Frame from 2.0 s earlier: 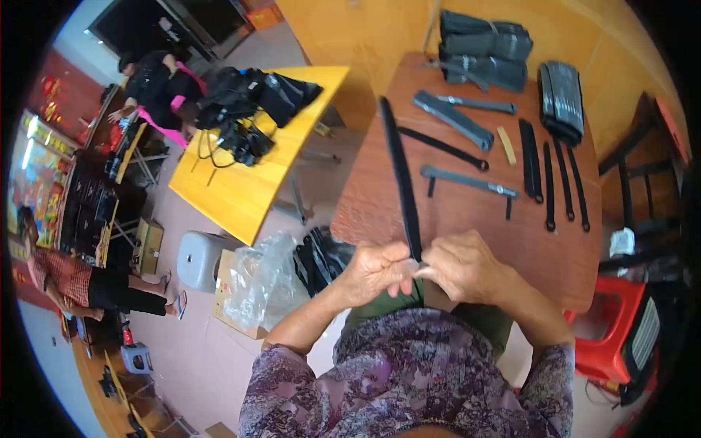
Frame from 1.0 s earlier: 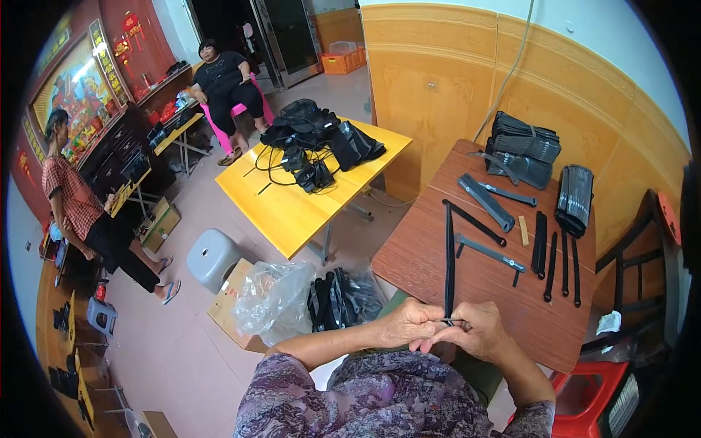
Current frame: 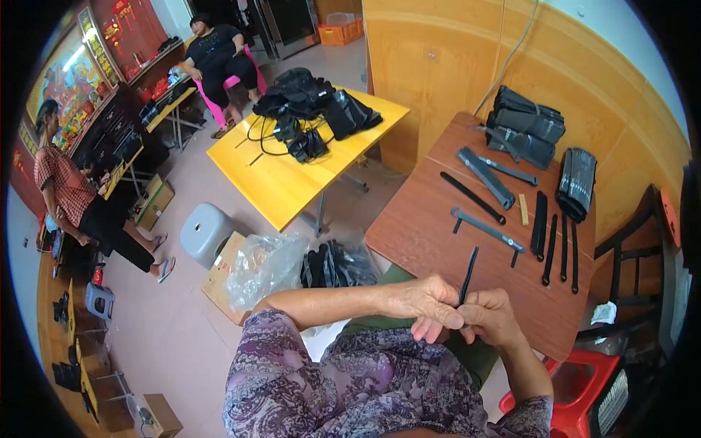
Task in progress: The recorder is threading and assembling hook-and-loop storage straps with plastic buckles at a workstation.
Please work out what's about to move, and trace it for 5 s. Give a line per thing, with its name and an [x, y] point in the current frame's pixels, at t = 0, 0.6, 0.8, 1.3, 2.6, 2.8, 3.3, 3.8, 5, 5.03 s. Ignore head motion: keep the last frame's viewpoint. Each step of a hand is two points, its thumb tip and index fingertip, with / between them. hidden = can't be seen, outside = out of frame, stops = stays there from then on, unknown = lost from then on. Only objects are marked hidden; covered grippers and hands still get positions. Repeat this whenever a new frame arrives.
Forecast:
stack of black hook-and-loop straps: [466, 286] [488, 290] [467, 271] [470, 270] [471, 263] [465, 271] [374, 246] [425, 219] [399, 186] [396, 183]
black strap with grey back: hidden hidden hidden hidden hidden [470, 287] [579, 238] [452, 243] [450, 221] [450, 218]
small metal pick tool: hidden hidden hidden [446, 291] [450, 314] [478, 300] [468, 301] [459, 302] [473, 262] [475, 259]
left hand: [461, 321]/[444, 326] [441, 328]/[412, 327] [448, 313]/[428, 322] [447, 305]/[445, 304] [457, 297]/[459, 286] [460, 295]/[455, 301] [378, 249]/[385, 267] [443, 238]/[442, 238] [405, 220]/[404, 211] [407, 214]/[406, 206]
right hand: [462, 311]/[463, 322] [474, 322]/[484, 330] [461, 309]/[465, 309] [453, 304]/[459, 301] [465, 312]/[468, 306] [485, 299]/[487, 290] [584, 236]/[587, 237] [476, 293]/[479, 275] [489, 245]/[490, 235] [490, 242]/[491, 233]

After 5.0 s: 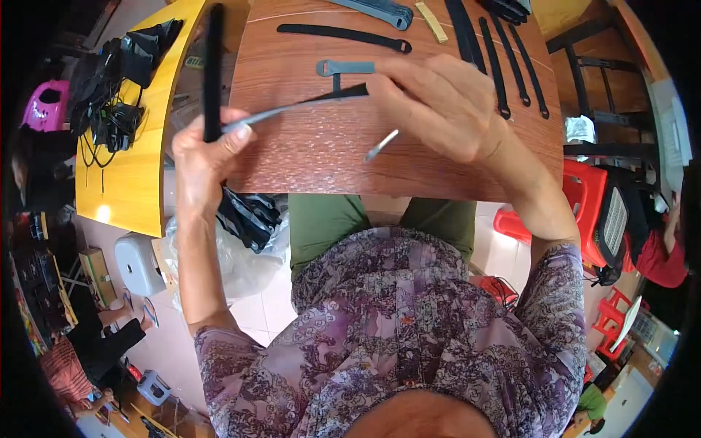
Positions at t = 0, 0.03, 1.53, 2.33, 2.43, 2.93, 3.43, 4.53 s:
stack of black hook-and-loop straps: [212, 93] [206, 92] [237, 27] [269, 77] [277, 82] [267, 113] [276, 113] [278, 113]
black strap with grey back: [303, 104] [299, 98] [322, 55] [314, 57] stops
small metal pick tool: [383, 143] [384, 135] [424, 38] [400, 71] [396, 76] [373, 111] [372, 133] [364, 150]
left hand: [250, 128]/[243, 115] [247, 118]/[242, 106] [256, 50]/[243, 41] [266, 72]/[296, 58] [281, 76]/[313, 58] [302, 130]/[309, 109] [306, 128]/[316, 107] [313, 126]/[322, 109]
right hand: [397, 101]/[391, 88] [398, 94]/[392, 82] [426, 41]/[413, 28] [333, 136]/[337, 117] [343, 131]/[341, 124] [380, 134]/[368, 131] [383, 154]/[366, 130] [384, 166]/[364, 144]

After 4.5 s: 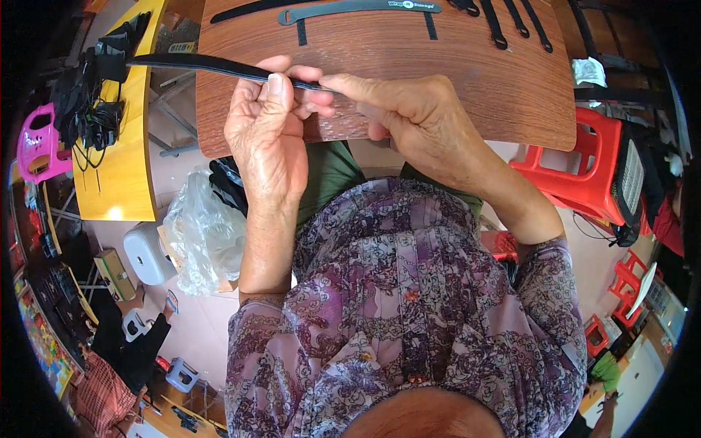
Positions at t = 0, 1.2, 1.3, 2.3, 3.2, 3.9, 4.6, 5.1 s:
stack of black hook-and-loop straps: [232, 69] [222, 73] [222, 73] [191, 76] [212, 123] [322, 156] [332, 184] [292, 167]
small metal pick tool: [333, 92] [334, 89] [334, 89] [328, 95] [332, 82] [337, 88] [338, 110] [338, 88]
left hand: [273, 76]/[284, 58] [288, 80]/[283, 60] [288, 81]/[282, 60] [289, 86]/[282, 80] [254, 99]/[286, 68] [322, 96]/[291, 42] [349, 107]/[346, 99] [311, 106]/[329, 87]
right hand: [360, 108]/[331, 85] [357, 104]/[335, 90] [357, 104]/[335, 90] [364, 115]/[336, 106] [366, 115]/[353, 85] [368, 120]/[358, 78] [360, 138]/[364, 89] [363, 120]/[350, 82]

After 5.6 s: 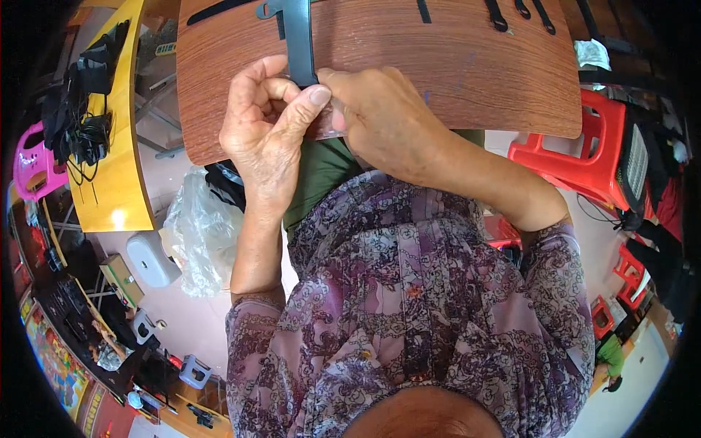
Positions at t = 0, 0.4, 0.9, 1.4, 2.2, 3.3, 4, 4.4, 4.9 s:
stack of black hook-and-loop straps: [298, 27] [176, 172] [184, 150] [173, 139] [205, 68] [171, 57] [174, 48] [172, 56] [184, 82]
small metal pick tool: [303, 79] [286, 78] [258, 80] [284, 88] [278, 106] [267, 79] [255, 75] [269, 86] [275, 95]
left hand: [323, 92]/[285, 58] [304, 93]/[266, 71] [253, 90]/[235, 82] [281, 95]/[256, 81] [275, 103]/[244, 78] [278, 90]/[256, 63] [269, 87]/[262, 94] [263, 91]/[265, 99] [277, 102]/[283, 111]
right hand: [339, 110]/[340, 108] [320, 114]/[326, 97] [297, 113]/[282, 87] [300, 115]/[297, 110] [293, 121]/[277, 140] [301, 92]/[268, 86] [277, 102]/[279, 96] [296, 99]/[292, 100] [294, 108]/[282, 125]

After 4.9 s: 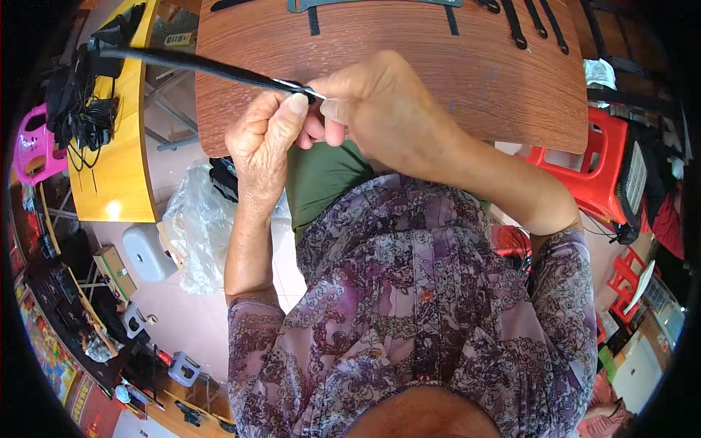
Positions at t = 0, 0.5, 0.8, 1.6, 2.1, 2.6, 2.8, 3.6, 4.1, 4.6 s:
stack of black hook-and-loop straps: [210, 67] [237, 44] [209, 57] [324, 69] [374, 77] [353, 75] [351, 52] [355, 80] [148, 176] [173, 82]
black strap with grey back: hidden hidden hidden [354, 129] [341, 139] [338, 119] [341, 116] [357, 148] outside [272, 76]
small metal pick tool: [306, 91] [304, 76] [360, 85] [366, 146] [370, 188] [365, 128] [335, 139] [367, 152] [456, 62] [323, 101]
left hand: [306, 98]/[309, 108] [313, 112]/[305, 133] [294, 93]/[300, 110] [327, 183]/[305, 195] [343, 149]/[336, 126] [330, 121]/[323, 97] [328, 119]/[310, 95] [341, 168]/[349, 142] [161, 181]/[184, 165] [207, 70]/[207, 62]
right hand: [325, 106]/[310, 122] [337, 94]/[302, 81] [381, 114]/[374, 114] [397, 122]/[407, 110] [395, 159]/[405, 156] [376, 166]/[388, 132] [342, 173]/[363, 130] [409, 131]/[412, 125] [489, 60]/[481, 33] [354, 81]/[336, 61]

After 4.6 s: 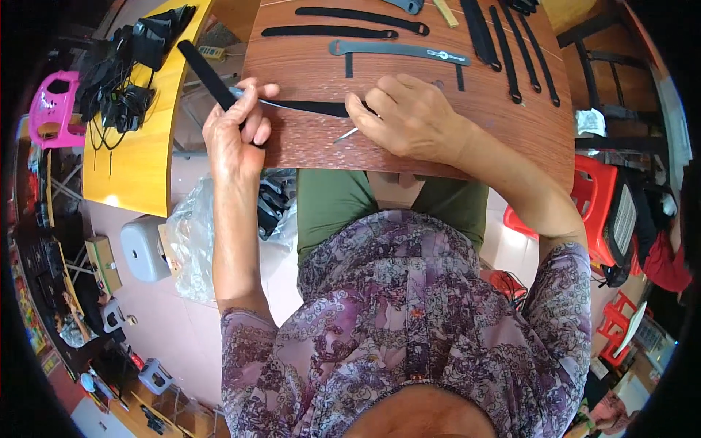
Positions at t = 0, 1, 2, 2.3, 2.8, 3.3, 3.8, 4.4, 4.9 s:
stack of black hook-and-loop straps: [219, 90] [240, 69] [288, 78] [292, 101] [273, 94] [269, 99] [252, 100] [239, 130] [258, 157]
black strap with grey back: [307, 106] [312, 107] [329, 101] stops
small metal pick tool: [347, 135] [363, 106] [366, 89] [372, 97] [357, 111] [360, 127] [356, 125] [341, 124] [345, 116]
left hand: [252, 88]/[251, 80] [252, 87]/[262, 88] [293, 77]/[332, 57] [314, 118]/[321, 99] [313, 112]/[319, 87] [305, 112]/[310, 100] [302, 112]/[312, 103] [307, 119]/[309, 115] [283, 122]/[305, 100]
right hand: [375, 122]/[363, 103] [376, 109]/[382, 86] [353, 116]/[366, 135] [363, 113]/[365, 141] [382, 126]/[357, 108] [379, 143]/[355, 123] [367, 136]/[351, 127] [357, 141]/[359, 138] [375, 144]/[373, 122]

